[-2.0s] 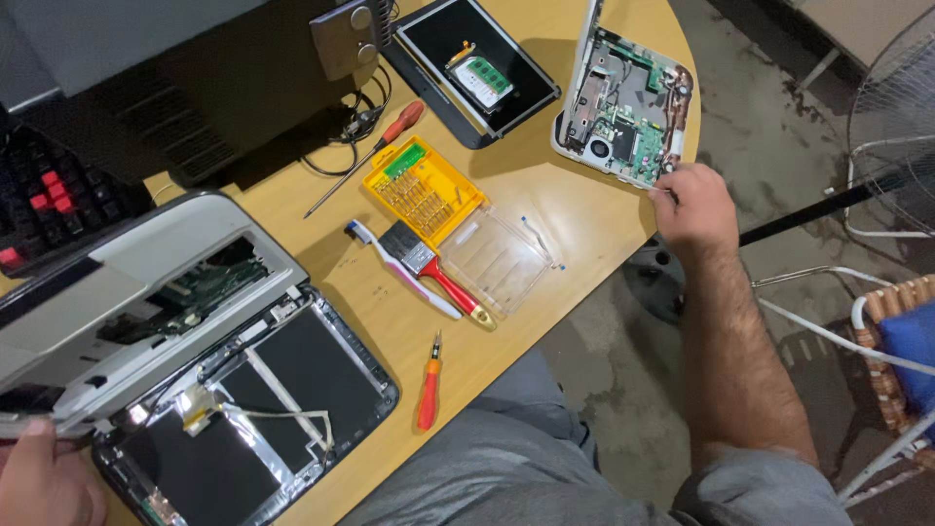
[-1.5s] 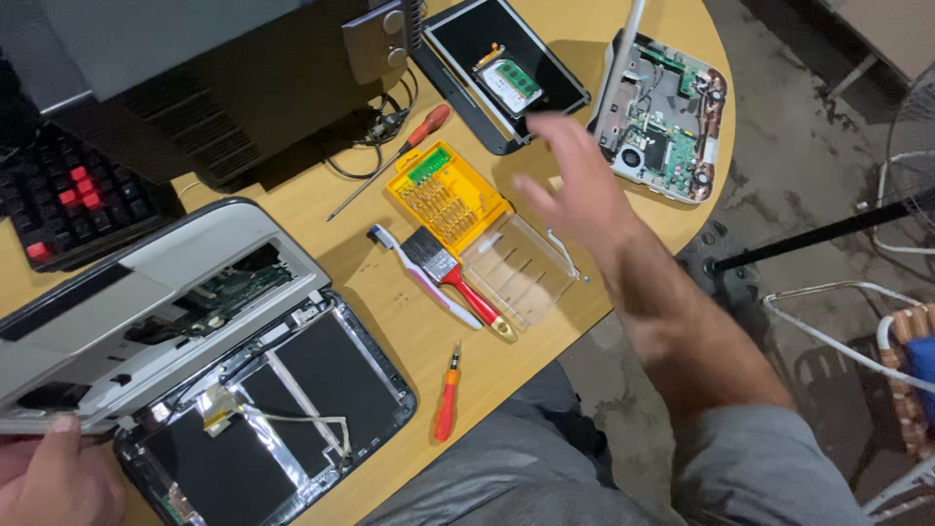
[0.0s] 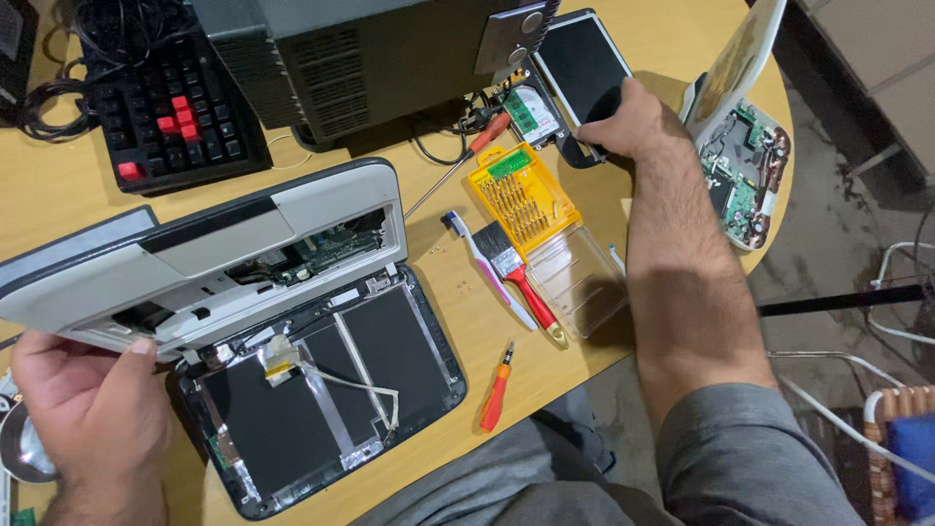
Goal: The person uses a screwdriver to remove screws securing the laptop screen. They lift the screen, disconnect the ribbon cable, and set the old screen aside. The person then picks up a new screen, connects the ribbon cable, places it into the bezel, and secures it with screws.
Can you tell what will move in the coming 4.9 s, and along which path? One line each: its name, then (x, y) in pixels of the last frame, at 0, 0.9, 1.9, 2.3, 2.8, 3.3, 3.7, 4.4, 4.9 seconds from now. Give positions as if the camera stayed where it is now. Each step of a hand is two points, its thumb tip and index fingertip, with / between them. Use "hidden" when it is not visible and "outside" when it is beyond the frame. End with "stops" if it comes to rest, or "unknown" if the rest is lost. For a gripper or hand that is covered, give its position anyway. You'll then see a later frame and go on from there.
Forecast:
silver-backed LCD screen panel: (587, 73) outside (498, 302) (395, 257) (359, 214) (304, 273) (311, 264) (306, 268) (304, 253)
open grey and black netbook: (278, 324) (289, 321) (286, 318) (287, 316) (284, 328) (287, 334) (298, 322) (286, 310) (286, 310)
left hand: (147, 341)/(72, 317) (150, 335)/(90, 299) (144, 342)/(72, 300) (126, 338)/(71, 296) (135, 348)/(83, 299) (142, 360)/(89, 324) (284, 399)/(258, 349) (278, 360)/(286, 341) (310, 346)/(307, 326)
right hand: (578, 137)/(616, 107) (641, 44)/(653, 27) (547, 350)/(554, 332) (472, 300)/(488, 289) (428, 262)/(440, 256) (395, 292)/(427, 294) (393, 292)/(430, 292) (396, 296)/(441, 300) (407, 279)/(420, 277)

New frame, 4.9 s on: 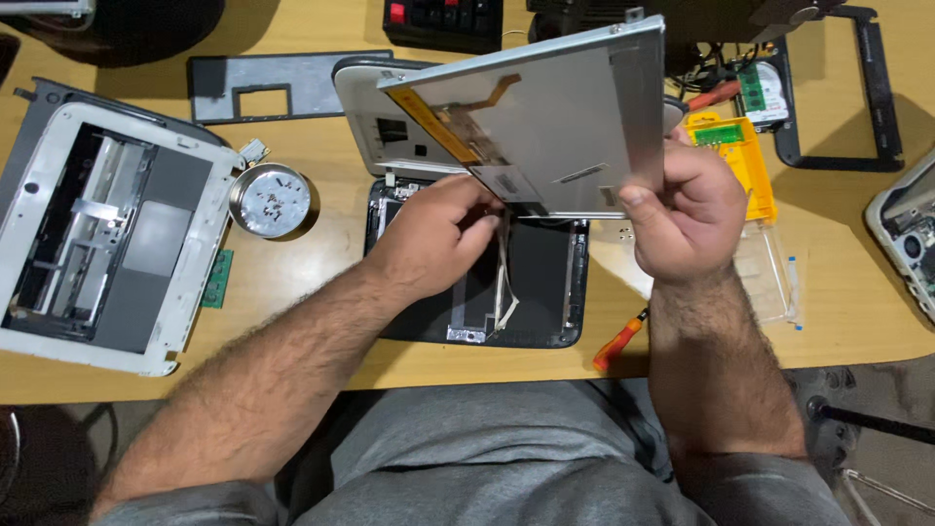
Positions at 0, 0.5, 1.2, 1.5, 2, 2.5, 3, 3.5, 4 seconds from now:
silver-backed LCD screen panel: (544, 124) (633, 112) (635, 235) (636, 236) (614, 236) (628, 249) (616, 251) (627, 259) (613, 264)
left hand: (493, 218)/(496, 201) (493, 217)/(500, 209) (539, 244)/(499, 225) (531, 238)/(512, 226) (510, 242)/(501, 247) (522, 238)/(513, 245) (515, 242)/(504, 249) (517, 244)/(508, 253) (512, 247)/(499, 259)
right hand: (625, 185)/(634, 189) (689, 189)/(702, 198) (672, 319)/(691, 315) (675, 332)/(700, 323) (645, 335)/(647, 350) (646, 351)/(647, 339) (628, 362)/(632, 350) (635, 370)/(641, 356) (617, 378)/(610, 357)

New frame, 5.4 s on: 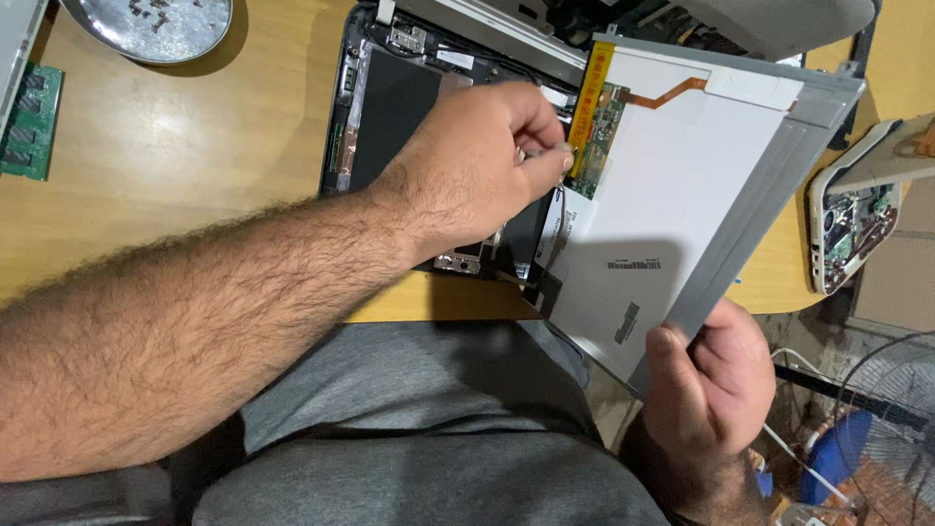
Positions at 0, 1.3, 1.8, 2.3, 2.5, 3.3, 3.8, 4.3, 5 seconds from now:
silver-backed LCD screen panel: (687, 205) (671, 202) (674, 200) (673, 199) (672, 199) (671, 199) (672, 202) (674, 203) (660, 203)
left hand: (566, 157)/(555, 161) (568, 165)/(557, 171) (561, 155)/(553, 165) (565, 158)/(556, 151) (564, 157)/(555, 150) (563, 156)/(556, 153) (570, 161)/(552, 159) (574, 157)/(555, 175) (562, 157)/(537, 179)
right hand: (665, 331)/(662, 315) (666, 329)/(666, 308) (666, 332)/(659, 316) (663, 329)/(662, 312) (662, 326)/(663, 319) (659, 329)/(664, 306) (660, 333)/(660, 317) (651, 342)/(657, 303) (650, 346)/(648, 341)

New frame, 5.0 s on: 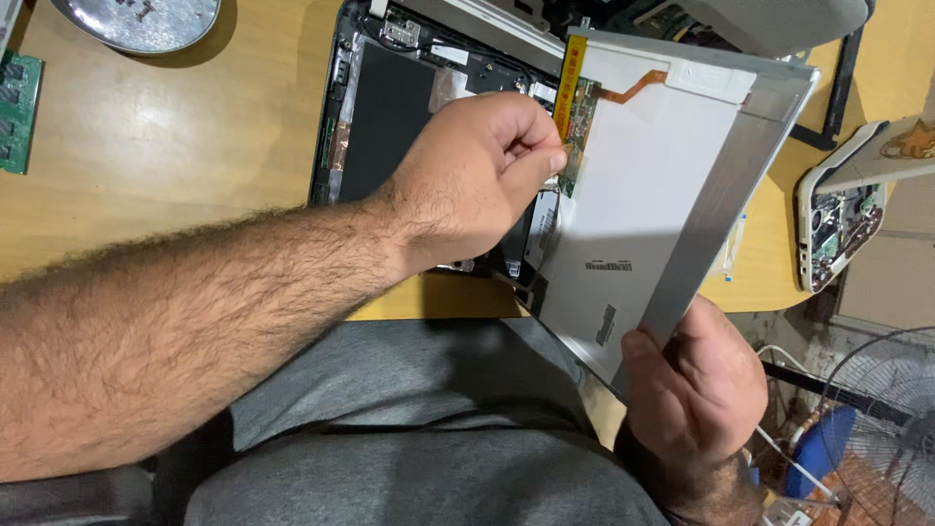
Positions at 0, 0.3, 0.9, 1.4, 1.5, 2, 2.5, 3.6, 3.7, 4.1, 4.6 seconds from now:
silver-backed LCD screen panel: (654, 202) (659, 207) (677, 190) (676, 196) (678, 196) (674, 201) (682, 190) (632, 189) (585, 160) (547, 148) (518, 154)
left hand: (558, 155)/(533, 176) (562, 155)/(534, 174) (553, 156)/(521, 179) (558, 153)/(515, 173) (557, 153)/(513, 171) (560, 160)/(522, 179) (560, 157)/(544, 171) (567, 92)/(560, 139) (554, 62)/(568, 107) (410, 45)/(464, 77) (424, 69)/(404, 104)
right hand: (644, 344)/(642, 339) (642, 342)/(638, 338) (655, 324)/(648, 316) (656, 329)/(653, 301) (656, 330)/(654, 311) (648, 333)/(645, 303) (666, 322)/(660, 322) (677, 337)/(679, 304) (672, 306)/(668, 272) (601, 245)/(599, 244) (546, 253)/(594, 176)

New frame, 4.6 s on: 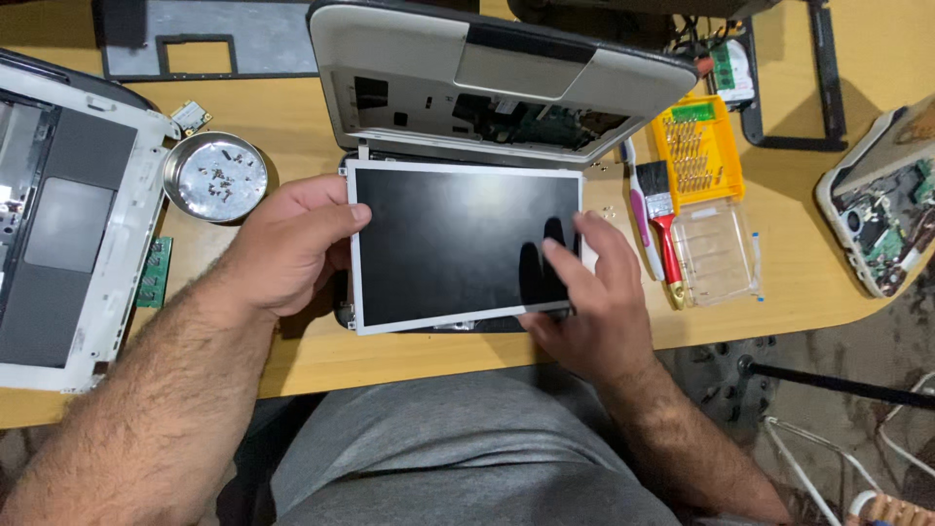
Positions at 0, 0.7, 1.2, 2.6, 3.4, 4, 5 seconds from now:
left hand: (382, 206)/(372, 231) (376, 197)/(377, 205) (364, 214)/(376, 188) (367, 236)/(343, 188) (361, 226)/(335, 189) (364, 228)/(342, 196) (518, 256)/(496, 191)
right hand: (515, 312)/(547, 243) (527, 311)/(542, 245) (550, 314)/(550, 264) (556, 306)/(570, 305) (536, 308)/(556, 224) (533, 270)/(551, 190) (532, 275)/(553, 195)

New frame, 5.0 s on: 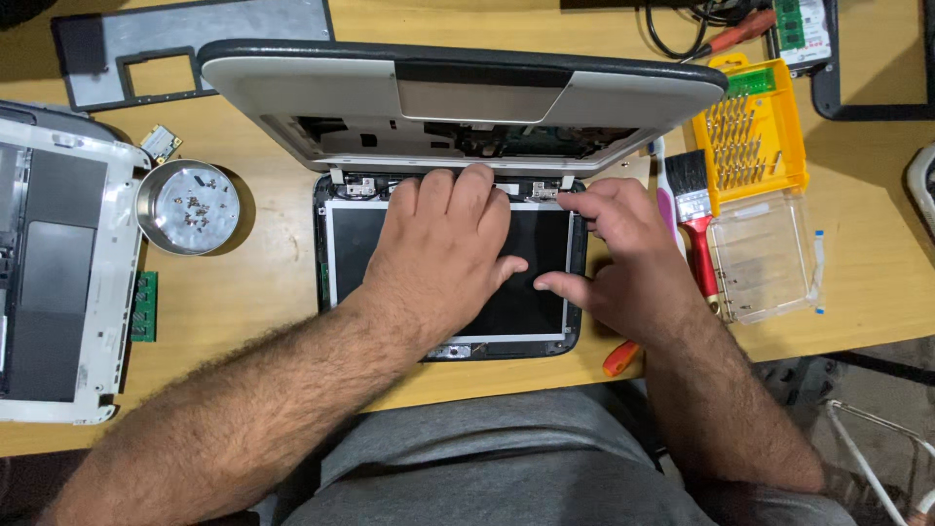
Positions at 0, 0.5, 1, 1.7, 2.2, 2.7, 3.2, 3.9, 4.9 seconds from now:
left hand: (521, 270)/(490, 202) (512, 264)/(513, 191) (512, 267)/(505, 201) (512, 264)/(523, 197) (503, 236)/(521, 205) (519, 211)/(522, 213) (512, 212)/(515, 218) (490, 229)/(512, 204) (425, 265)/(424, 219)
right hand: (538, 289)/(559, 199) (537, 285)/(562, 200) (532, 281)/(561, 226) (547, 262)/(573, 205) (544, 269)/(578, 208) (537, 284)/(575, 212) (537, 280)/(574, 201) (537, 272)/(555, 200) (523, 281)/(536, 199)

